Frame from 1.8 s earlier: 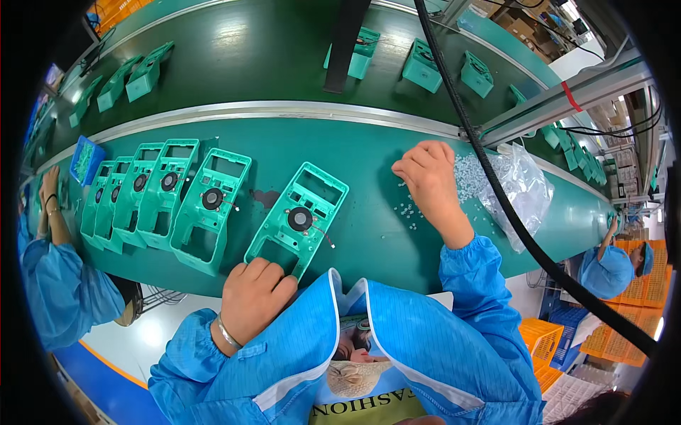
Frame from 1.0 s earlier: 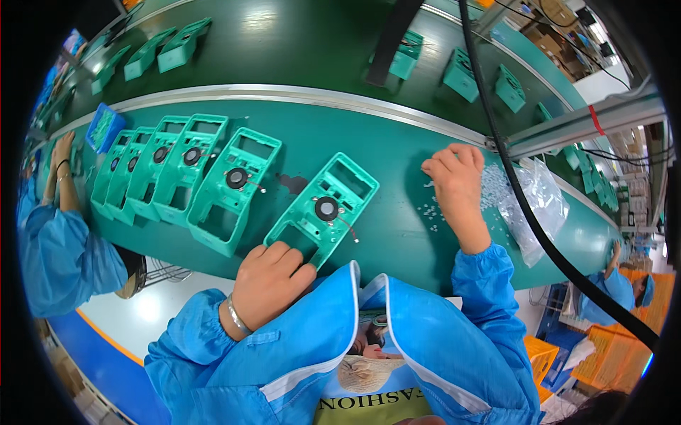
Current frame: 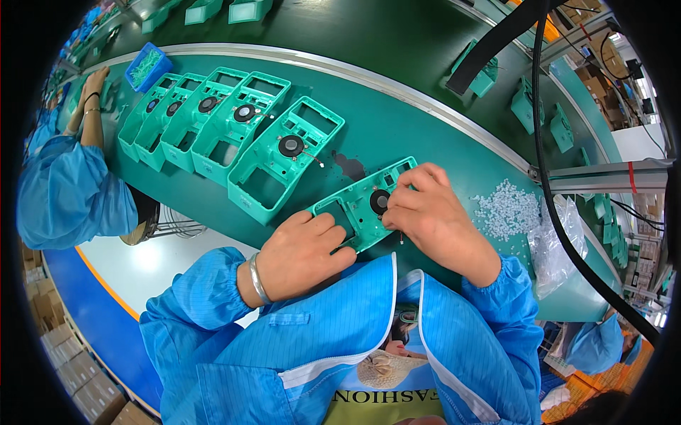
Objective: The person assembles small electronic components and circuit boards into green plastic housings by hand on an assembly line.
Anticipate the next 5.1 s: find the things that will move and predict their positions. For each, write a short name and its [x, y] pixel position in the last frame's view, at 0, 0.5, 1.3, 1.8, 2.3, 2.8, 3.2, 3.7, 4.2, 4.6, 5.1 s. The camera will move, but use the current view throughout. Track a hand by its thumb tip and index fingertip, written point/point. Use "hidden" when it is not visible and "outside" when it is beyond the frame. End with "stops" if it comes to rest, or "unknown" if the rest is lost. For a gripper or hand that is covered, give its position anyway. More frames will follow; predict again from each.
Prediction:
green plastic housing with black fan: [365, 206] [379, 202] [437, 33] [491, 68] stops
green plastic housing with black fan: [285, 157] [285, 157] [285, 157] [285, 157] [277, 149] [301, 163] [363, 217] [369, 220] [370, 223] [357, 207] [365, 202]
left hand: [335, 266]/[337, 259] [322, 259]/[327, 254] [406, 45]/[403, 34] [288, 158]/[305, 131] [268, 216]/[274, 180] [282, 223]/[282, 202] [334, 274]/[348, 258] [346, 275]/[359, 260] [352, 271]/[368, 256] [330, 266]/[348, 252] [331, 261]/[348, 245]
right hand: [397, 228]/[391, 223] [378, 225]/[379, 211] [477, 235]/[481, 233] [478, 239]/[482, 238] [481, 237]/[483, 236] [488, 243]/[491, 240] [420, 212]/[423, 208] [396, 195]/[396, 191] [394, 214]/[394, 201] [382, 211]/[381, 193] [476, 226]/[481, 224]

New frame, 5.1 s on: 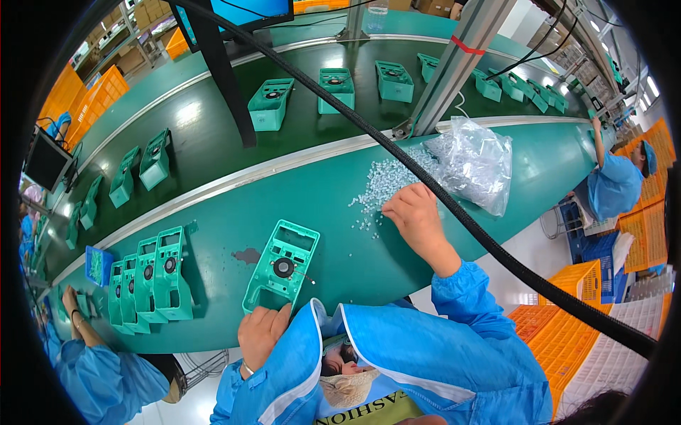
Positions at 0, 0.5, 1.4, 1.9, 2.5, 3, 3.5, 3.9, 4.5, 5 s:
green plastic housing with black fan: [281, 269] [280, 271] [263, 269] [260, 272] [258, 271] [258, 273] [256, 269] [247, 268] [244, 270] [238, 274]
left hand: [290, 325]/[290, 307] [290, 326]/[289, 306] [278, 308]/[278, 298] [278, 307]/[278, 299] [280, 306]/[279, 298] [281, 305]/[281, 297] [279, 304]/[278, 296] [265, 310]/[264, 300] stops
right hand: [386, 214]/[387, 210] [388, 215]/[386, 214] [296, 271]/[297, 268] [297, 271]/[294, 268] [302, 268]/[298, 267] [300, 270]/[298, 269] [301, 257]/[295, 256] [330, 201]/[325, 200] [330, 200]/[325, 200] [287, 264]/[281, 261]

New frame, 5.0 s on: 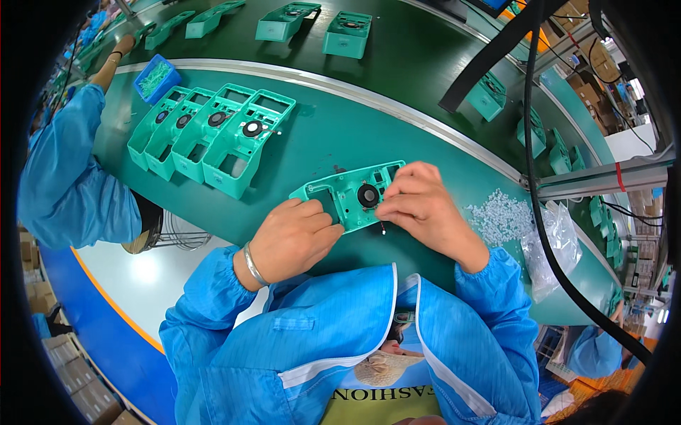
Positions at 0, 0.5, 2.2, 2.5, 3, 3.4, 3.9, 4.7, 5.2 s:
green plastic housing with black fan: [354, 198] [344, 199] [433, 60] [462, 75] stops
green plastic housing with black fan: [347, 34] [347, 34] [347, 34] [347, 34] [350, 46] [341, 77] [361, 202] [363, 220] [364, 223]
left hand: [328, 242]/[336, 235] [333, 242]/[337, 234] [427, 91]/[417, 85] [394, 36]/[383, 21] [362, 61]/[349, 59] [336, 108]/[330, 99] [340, 263]/[339, 261] [343, 278]/[340, 275] [344, 280]/[342, 277]
right hand: [384, 217]/[384, 211] [379, 222]/[375, 217] [463, 258]/[467, 245] [484, 252]/[489, 250] [466, 235]/[472, 234] [468, 238]/[474, 235] [476, 242]/[479, 236] [382, 192]/[382, 189] [382, 196]/[380, 192]

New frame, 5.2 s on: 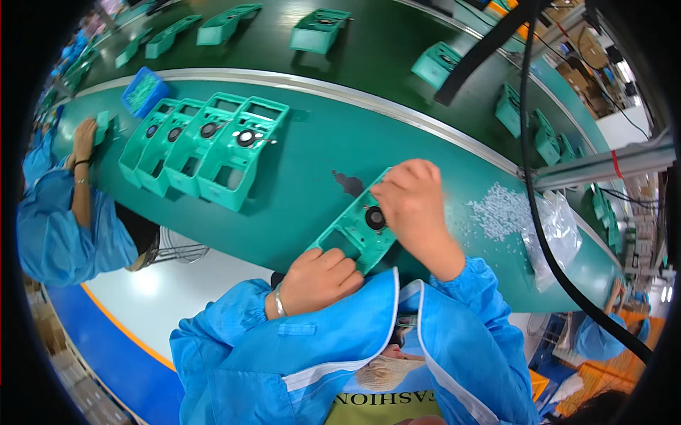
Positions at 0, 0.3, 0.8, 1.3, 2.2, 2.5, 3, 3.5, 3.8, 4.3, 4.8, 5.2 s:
green plastic housing with black fan: [363, 226] [352, 221] [362, 220] [359, 219] [357, 220] [360, 220] [359, 220] [358, 220] [359, 219] [380, 179] [429, 58] [430, 66]
green plastic housing with black fan: [318, 31] [318, 31] [318, 31] [318, 31] [318, 31] [318, 31] [318, 31] [318, 31] [318, 31] [318, 31] [318, 31] [375, 36]
left hand: [348, 286]/[346, 283] [334, 285]/[339, 279] [331, 282]/[336, 276] [330, 285]/[333, 278] [330, 271]/[322, 268] [331, 272]/[323, 268] [331, 270]/[323, 267] [331, 270]/[323, 267] [328, 269]/[322, 267] [338, 232]/[332, 228] [423, 73]/[411, 64] [369, 48]/[358, 33]
right hand: [379, 198]/[376, 194] [366, 212]/[367, 206] [469, 222]/[471, 217] [465, 225]/[464, 222] [386, 241]/[384, 237] [390, 245]/[384, 238] [385, 238]/[384, 232] [381, 240]/[381, 234] [381, 240]/[381, 236] [415, 210]/[411, 188] [470, 208]/[475, 204] [449, 206]/[455, 202]

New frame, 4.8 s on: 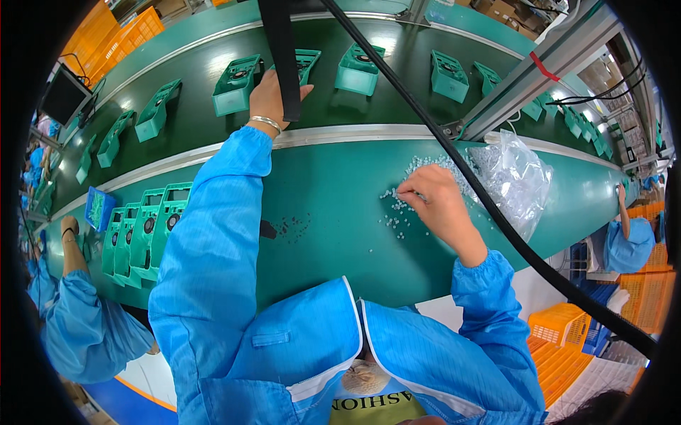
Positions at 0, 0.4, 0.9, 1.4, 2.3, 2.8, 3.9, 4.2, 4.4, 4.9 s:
green plastic housing with black fan: [296, 71] [318, 88] stops
green plastic housing with black fan: [237, 84] [240, 79] [227, 99] [225, 167] [282, 256] [282, 259] [284, 253] stops
left hand: [308, 84]/[295, 80] [253, 86]/[239, 77] [240, 108]/[229, 104] [233, 217]/[221, 205] [295, 314]/[286, 304] [296, 314]/[296, 303] [290, 318]/[285, 307] stops
right hand: [403, 196]/[405, 190] [380, 202]/[383, 197] [390, 202]/[387, 198] [390, 199]/[387, 194] [325, 221]/[318, 218] [285, 226]/[281, 222] [406, 197]/[406, 194] [405, 199]/[401, 195] stops

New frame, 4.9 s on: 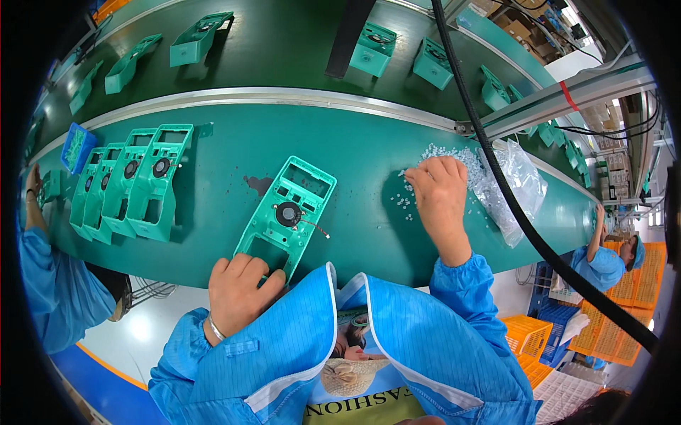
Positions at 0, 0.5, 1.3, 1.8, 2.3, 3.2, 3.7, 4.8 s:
green plastic housing with black fan: [285, 218] [286, 218] [279, 219] [276, 222] [276, 225] [290, 124] [323, 35] [323, 35]
green plastic housing with black fan: [200, 38] [200, 38] [200, 38] [200, 38] [200, 38] [200, 38] [200, 38] [277, 205]
left hand: [280, 291]/[278, 278] [282, 291]/[280, 277] [261, 272]/[259, 266] [267, 275]/[259, 271] [280, 269]/[271, 267] [283, 171]/[270, 176] [317, 31]/[301, 22] [271, 263]/[260, 259]
right hand: [410, 180]/[411, 176] [410, 174]/[409, 167] [335, 212]/[333, 206] [311, 240]/[305, 237] [316, 234]/[314, 232] [378, 192]/[371, 171] [438, 220]/[437, 210] [418, 207]/[421, 203]

